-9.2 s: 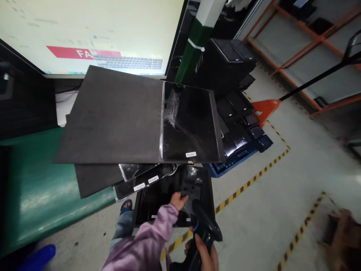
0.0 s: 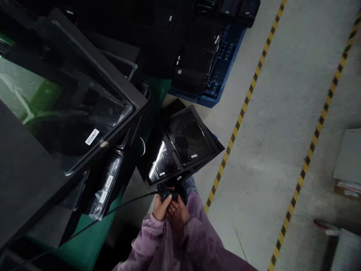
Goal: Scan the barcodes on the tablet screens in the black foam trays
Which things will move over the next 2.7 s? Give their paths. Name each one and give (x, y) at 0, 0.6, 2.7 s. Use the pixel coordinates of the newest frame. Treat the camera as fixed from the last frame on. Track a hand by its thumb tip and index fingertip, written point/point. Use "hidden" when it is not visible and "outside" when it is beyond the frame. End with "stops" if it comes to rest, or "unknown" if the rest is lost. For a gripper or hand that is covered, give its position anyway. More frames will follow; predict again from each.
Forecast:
black handheld barcode scanner: (168, 194) (165, 196) (180, 186)
left hand: (170, 194)/(170, 189) (158, 206)/(161, 199) unknown
right hand: (178, 197)/(170, 201) (170, 200)/(168, 187) (189, 188)/(183, 182)

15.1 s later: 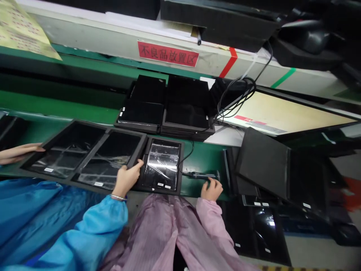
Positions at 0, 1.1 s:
black handheld barcode scanner: (202, 176) (200, 184)
right hand: (206, 183)/(207, 178) (201, 194)/(201, 185)

